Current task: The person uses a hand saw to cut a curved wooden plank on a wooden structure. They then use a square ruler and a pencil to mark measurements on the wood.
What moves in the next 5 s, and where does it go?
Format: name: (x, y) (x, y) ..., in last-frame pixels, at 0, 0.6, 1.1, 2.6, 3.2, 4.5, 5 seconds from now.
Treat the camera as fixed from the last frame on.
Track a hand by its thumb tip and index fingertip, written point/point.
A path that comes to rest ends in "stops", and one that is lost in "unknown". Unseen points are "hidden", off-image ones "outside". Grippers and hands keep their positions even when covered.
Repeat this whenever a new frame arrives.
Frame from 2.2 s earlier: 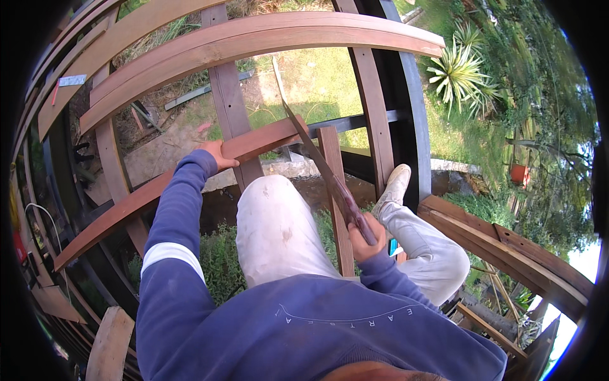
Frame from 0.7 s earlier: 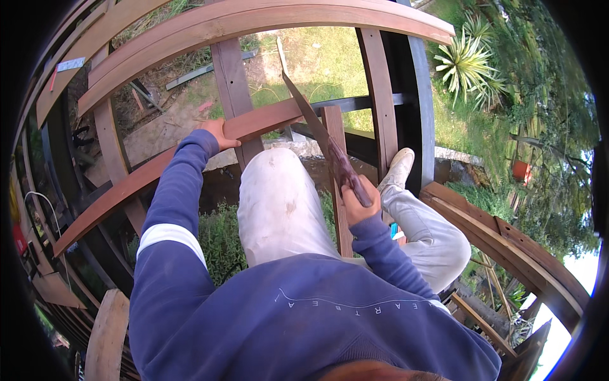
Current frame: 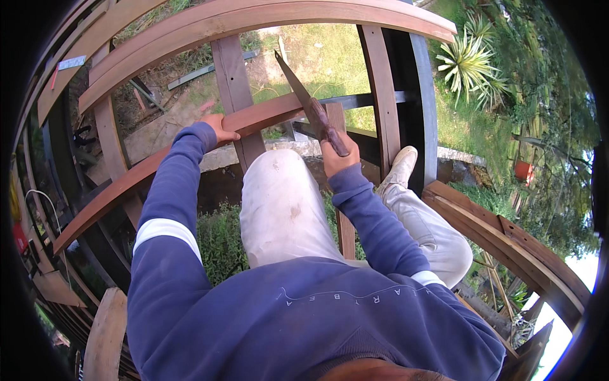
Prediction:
rusty hand saw with brown handle: (310, 105) (337, 165) (337, 164) (329, 156) (319, 134) (312, 114) (308, 112)
right hand: (331, 156)/(333, 158) (358, 210)/(358, 208) (357, 207)/(358, 207) (351, 198)/(353, 199) (344, 181)/(345, 182) (334, 164)/(335, 164) (329, 155)/(330, 154)

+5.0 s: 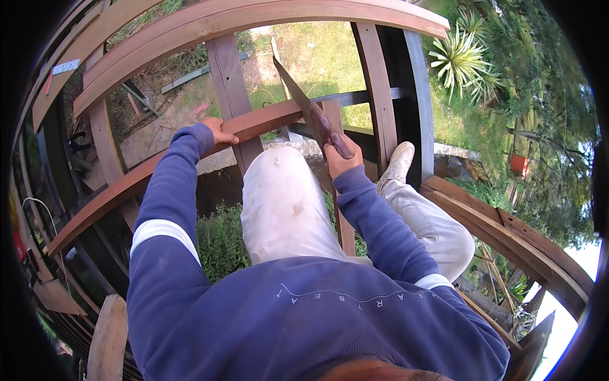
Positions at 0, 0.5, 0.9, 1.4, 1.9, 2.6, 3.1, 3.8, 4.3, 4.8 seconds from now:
rusty hand saw with brown handle: (308, 109) (323, 143) (320, 138) (340, 174) (332, 160) (333, 164) (330, 163) (314, 133) (300, 89) (303, 97)
reddish-brown wooden plank: (148, 168) (148, 173) (148, 171) (148, 176) (148, 171) (147, 175) (148, 176) (147, 177) (149, 164) (137, 183)
left hand: (235, 141)/(221, 129) (234, 145)/(221, 134) (233, 143)/(220, 134) (234, 146)/(220, 136) (236, 144)/(220, 133) (234, 145)/(219, 134) (237, 150)/(221, 137) (239, 154)/(222, 139) (231, 125)/(207, 105) (241, 125)/(217, 111)
right hand: (330, 151)/(331, 150) (345, 185)/(345, 183) (341, 179)/(343, 179) (359, 216)/(360, 214) (353, 202)/(354, 200) (353, 202)/(352, 199) (345, 200)/(346, 200) (327, 169)/(329, 168) (319, 130)/(321, 130) (329, 134)/(327, 136)

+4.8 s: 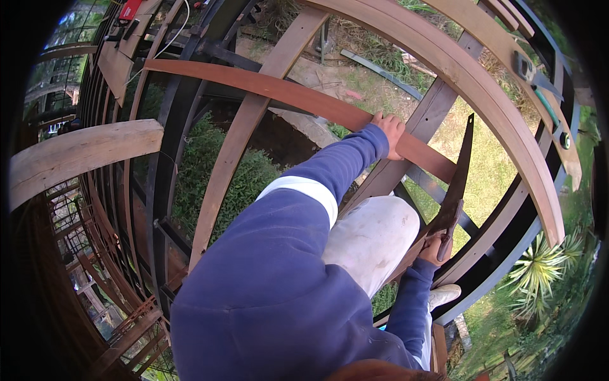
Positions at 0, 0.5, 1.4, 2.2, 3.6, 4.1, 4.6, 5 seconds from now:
rusty hand saw with brown handle: (455, 192) (459, 199) (454, 223) (449, 244) (456, 242) (440, 258) (449, 236) (446, 245)
reddish-brown wooden plank: (290, 92) (320, 104) (307, 98) (317, 104) (321, 95) (318, 103) stops
left hand: (401, 156)/(398, 128) (399, 152)/(398, 126) (399, 153)/(398, 127) (395, 154)/(394, 128) (404, 140)/(401, 113) (393, 157)/(393, 132) stops
right hand: (440, 234)/(437, 233) (445, 251)/(444, 252) (440, 273)/(438, 274) (434, 286)/(434, 285) (431, 298)/(430, 300) (421, 298)/(421, 296) (437, 271)/(437, 268) (433, 286)/(432, 285)

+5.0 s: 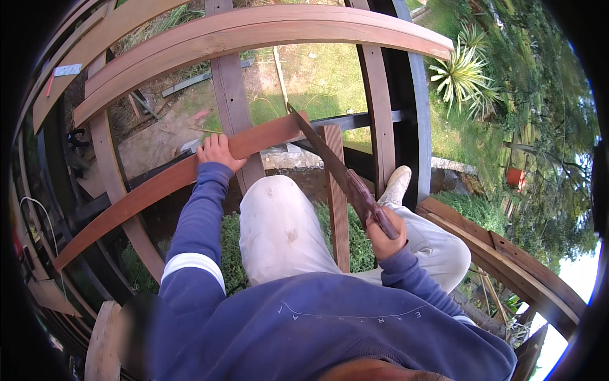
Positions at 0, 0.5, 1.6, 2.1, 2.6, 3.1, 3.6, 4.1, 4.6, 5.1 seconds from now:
rusty hand saw with brown handle: (340, 172) (325, 145) (323, 148) (331, 165) (338, 180) (340, 186) (340, 188) (345, 192) (341, 197) (339, 192)
reddish-brown wooden plank: (160, 186) (163, 182) (166, 176) (167, 174) (168, 173) (169, 171) (164, 174) (161, 184) (153, 191) (153, 186)
left hand: (243, 156)/(225, 141) (247, 155)/(229, 140) (236, 148)/(218, 136) (232, 147)/(214, 135) (231, 147)/(212, 135) (231, 147)/(212, 134) (231, 145)/(212, 134) (232, 148)/(212, 137) (241, 158)/(223, 142) (242, 156)/(224, 141)
right hand: (364, 210)/(363, 210) (349, 185)/(349, 185) (329, 185)/(332, 185) (336, 204)/(340, 204) (342, 217)/(345, 219) (346, 226)/(348, 224) (347, 230)/(350, 230) (352, 233)/(354, 232) (355, 238)/(355, 234) (354, 230)/(355, 228)

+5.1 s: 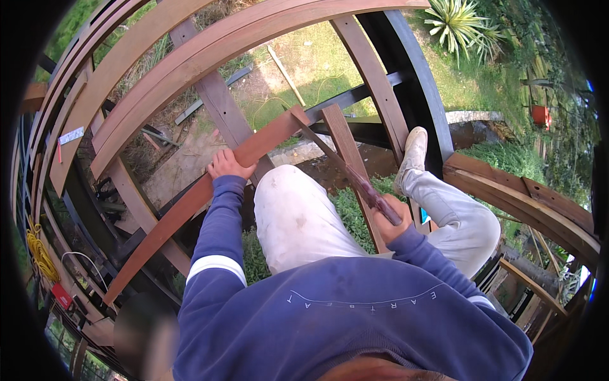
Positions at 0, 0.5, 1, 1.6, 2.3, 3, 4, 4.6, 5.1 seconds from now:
rusty hand saw with brown handle: (344, 169) (330, 154) (316, 139) (310, 124) (303, 116) (332, 116) (390, 97) (360, 83) (360, 79)
reddish-brown wooden plank: (179, 211) (179, 213) (180, 213) (177, 207) (175, 205) (175, 206) (171, 241) stops
left hand: (253, 161)/(231, 153) (253, 164)/(230, 155) (254, 164)/(232, 155) (240, 145)/(215, 139) (241, 144)/(216, 136) (240, 148)/(217, 142) (270, 113)/(273, 104) (363, 189)/(355, 169) (354, 210)/(362, 185)
right hand: (369, 203)/(370, 200) (358, 191)/(358, 189) (343, 178)/(343, 175) (344, 155)/(344, 153) (339, 147)/(339, 145) (375, 151)/(374, 152) (469, 225)/(460, 228) (467, 229)/(458, 231) (465, 225)/(455, 227)

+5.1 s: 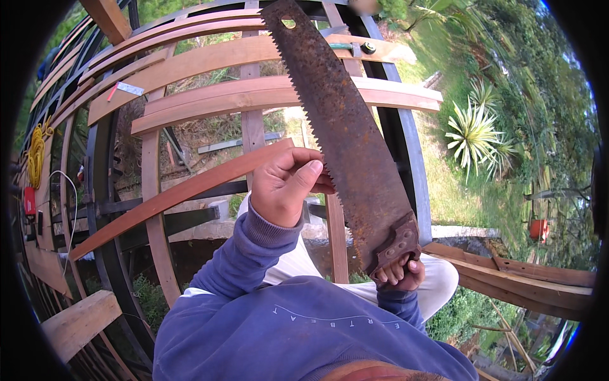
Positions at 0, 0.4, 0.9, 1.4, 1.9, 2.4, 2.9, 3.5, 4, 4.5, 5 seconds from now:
rusty hand saw with brown handle: (348, 133) (336, 140) (348, 149) (351, 140) (333, 149) (321, 177) (312, 189) (285, 194) (289, 188) (346, 204) (311, 190)
left hand: (315, 164)/(323, 158) (318, 171)/(323, 160) (348, 184)/(346, 171) (336, 176)/(337, 163) (306, 163)/(314, 156) (287, 167)/(296, 165) (274, 177)/(278, 182) (257, 194)/(261, 195) (262, 186)/(264, 190) (249, 166)/(235, 152) (248, 194)/(233, 175)
right hand: (414, 262)/(403, 260) (379, 245)/(369, 230) (356, 250)/(345, 243) (372, 242)/(373, 233) (412, 243)/(423, 233) (401, 240)/(412, 230) (382, 238)/(387, 229) (363, 244)/(364, 237) (367, 244)/(373, 231) (373, 245)/(380, 235) (323, 217)/(331, 208)

